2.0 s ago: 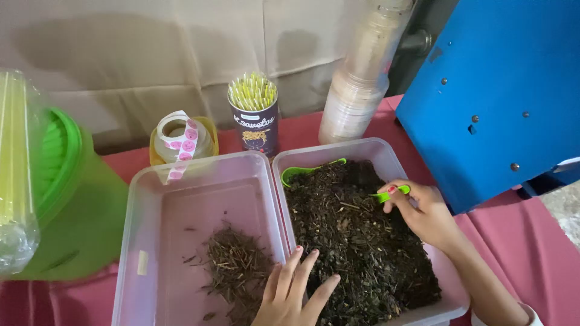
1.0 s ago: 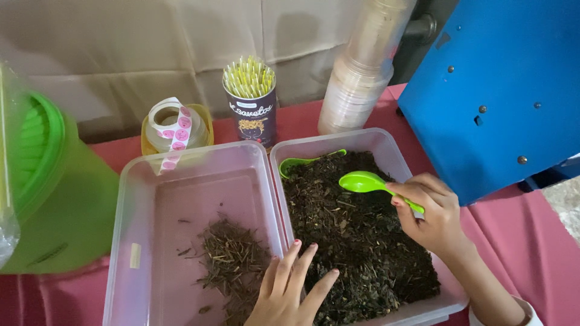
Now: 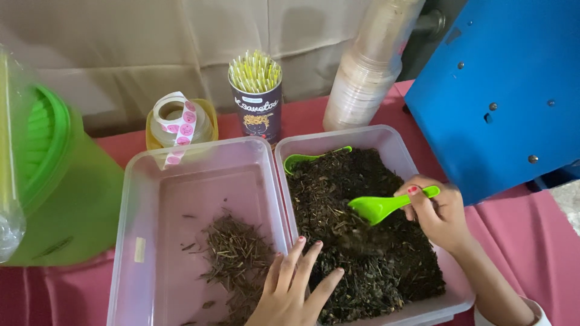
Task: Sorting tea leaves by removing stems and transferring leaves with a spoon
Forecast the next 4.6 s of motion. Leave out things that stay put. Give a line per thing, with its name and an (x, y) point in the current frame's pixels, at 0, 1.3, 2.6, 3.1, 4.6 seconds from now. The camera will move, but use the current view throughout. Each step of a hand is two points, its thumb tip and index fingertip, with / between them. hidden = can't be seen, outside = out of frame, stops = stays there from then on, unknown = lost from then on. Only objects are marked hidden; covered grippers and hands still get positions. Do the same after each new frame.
green plastic spoon: (390, 205) (381, 257) (379, 258) (377, 257) (375, 267)
thin pale tea stem: hidden (332, 273) (319, 282) hidden hidden
left hand: outside/(343, 270) (331, 299)/(323, 272) (308, 287)/(316, 279) (261, 288)/(257, 270) (332, 279)/(336, 282)
right hand: (412, 186)/(397, 198) (409, 223)/(391, 242) (402, 226)/(386, 246) (403, 223)/(387, 242) (392, 231)/(379, 254)

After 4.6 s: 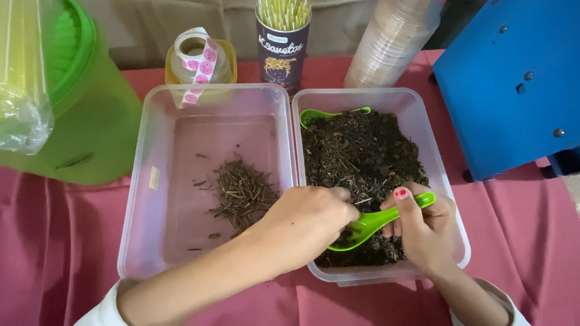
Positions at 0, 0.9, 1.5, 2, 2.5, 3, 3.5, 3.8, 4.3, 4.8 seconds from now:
green plastic spoon: (377, 220) (374, 220) (404, 201) (412, 183) (391, 185) (410, 197) (392, 203) (383, 194) (399, 205) (381, 225)
left hand: (334, 226)/(338, 229) (297, 227)/(320, 217) (268, 221)/(278, 220) (277, 214)/(265, 211) (316, 218)/(308, 189) (321, 240)/(328, 205) (321, 245)/(333, 206) (323, 243)/(332, 206) (313, 213)/(318, 193) (313, 222)/(323, 205)
right hand: (400, 186)/(383, 210) (403, 188)/(384, 209) (430, 152)/(426, 156) (432, 184)/(422, 198) (399, 222)/(393, 206) (423, 187)/(430, 201) (400, 183)/(425, 216) (406, 169)/(398, 196) (421, 214)/(424, 214) (377, 256)/(388, 239)

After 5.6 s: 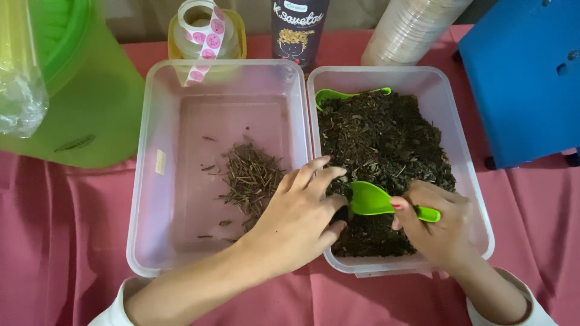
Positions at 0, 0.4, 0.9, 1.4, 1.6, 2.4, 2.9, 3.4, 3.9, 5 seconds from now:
green plastic spoon: (390, 205) (397, 211) (405, 207) (409, 214) (404, 214) (406, 215) (407, 214) (406, 214) (403, 216) (407, 217)
left hand: (342, 226)/(341, 205) (335, 216)/(351, 207) (354, 226)/(359, 225) (363, 222)/(365, 221) (363, 226)/(364, 229) (365, 237)/(367, 234) (366, 240)/(369, 239) (366, 242)/(370, 241) (365, 241)/(367, 240) (362, 234)/(360, 236)
right hand: (396, 198)/(398, 227) (422, 202)/(412, 218) (434, 186)/(417, 206) (433, 194)/(413, 214) (429, 192)/(411, 214) (428, 196)/(411, 215) (429, 193)/(411, 214) (429, 190)/(412, 214) (426, 194)/(410, 216) (430, 190)/(417, 223)

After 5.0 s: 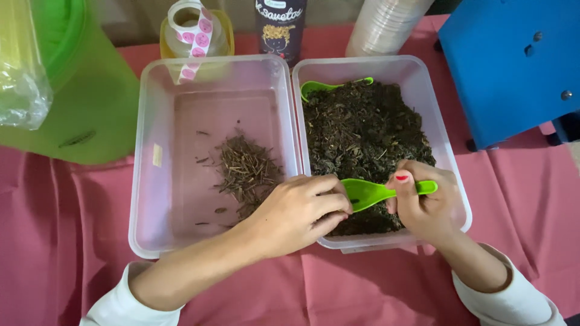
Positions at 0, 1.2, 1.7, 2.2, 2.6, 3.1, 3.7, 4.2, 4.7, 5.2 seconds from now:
green plastic spoon: (384, 192) (391, 189) (389, 190) (388, 191) (386, 194) (387, 194) (386, 193) (404, 161) (418, 198) (380, 162)
left hand: (344, 210)/(342, 212) (326, 190)/(329, 183) (323, 191)/(328, 184) (321, 185)/(322, 179) (321, 187)/(323, 183) (275, 176)/(285, 173) (262, 176)/(247, 170) (332, 207)/(328, 172) (337, 217)/(333, 166) (338, 222)/(335, 165)
right hand: (402, 165)/(394, 198) (424, 171)/(404, 195) (422, 175)/(399, 190) (420, 174)/(401, 195) (415, 171)/(399, 199) (411, 175)/(399, 199) (416, 183)/(399, 192) (403, 194)/(400, 177) (435, 220)/(428, 209) (387, 158)/(390, 170)

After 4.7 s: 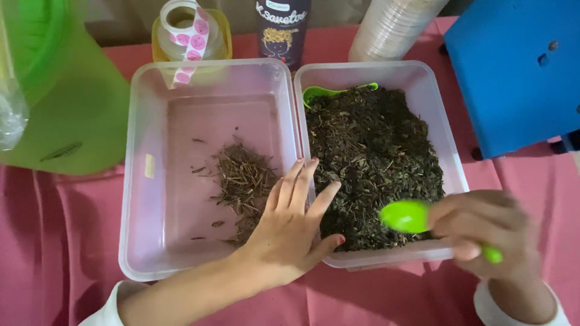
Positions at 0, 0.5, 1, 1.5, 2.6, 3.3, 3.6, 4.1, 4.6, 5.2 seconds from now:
green plastic spoon: (430, 223) (388, 180) (372, 226) (392, 179) (400, 182) (392, 199) (419, 206) (439, 192) (458, 217) (464, 180)
left hand: (341, 238)/(338, 184) (342, 243)/(339, 183) (349, 260)/(342, 179) (349, 257)/(342, 178) (352, 261)/(346, 180) (351, 262)/(345, 179) (350, 261)/(347, 180) (348, 259)/(347, 196) stops
right hand: (450, 249)/(440, 233) (395, 177)/(398, 188) (395, 222)/(389, 233) (399, 185)/(398, 193) (412, 196)/(406, 203) (389, 237)/(398, 223) (465, 242)/(435, 230) (449, 189)/(457, 201) (440, 193)/(444, 200) (493, 145)/(474, 169)

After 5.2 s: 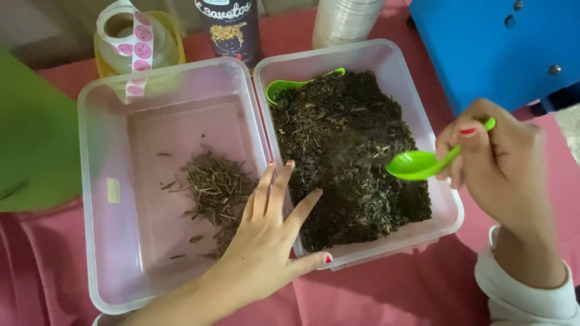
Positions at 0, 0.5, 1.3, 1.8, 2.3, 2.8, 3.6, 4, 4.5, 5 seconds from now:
green plastic spoon: (437, 163) (416, 177) (423, 193) (436, 155) (436, 166) (415, 167) (387, 172) (400, 157) (379, 181) (358, 190)
left hand: (328, 258)/(321, 191) (329, 258)/(321, 193) (329, 258)/(321, 192) (327, 260)/(321, 192) (329, 259)/(321, 191) (329, 259)/(320, 192) (329, 258)/(322, 198) stops
right hand: (462, 123)/(447, 150) (401, 142)/(409, 161) (399, 164)/(418, 182) (472, 123)/(453, 139) (462, 129)/(440, 161) (460, 164)/(424, 169) (424, 168)/(392, 171) (453, 127)/(420, 146) (419, 184)/(389, 186) (392, 191)/(367, 198)

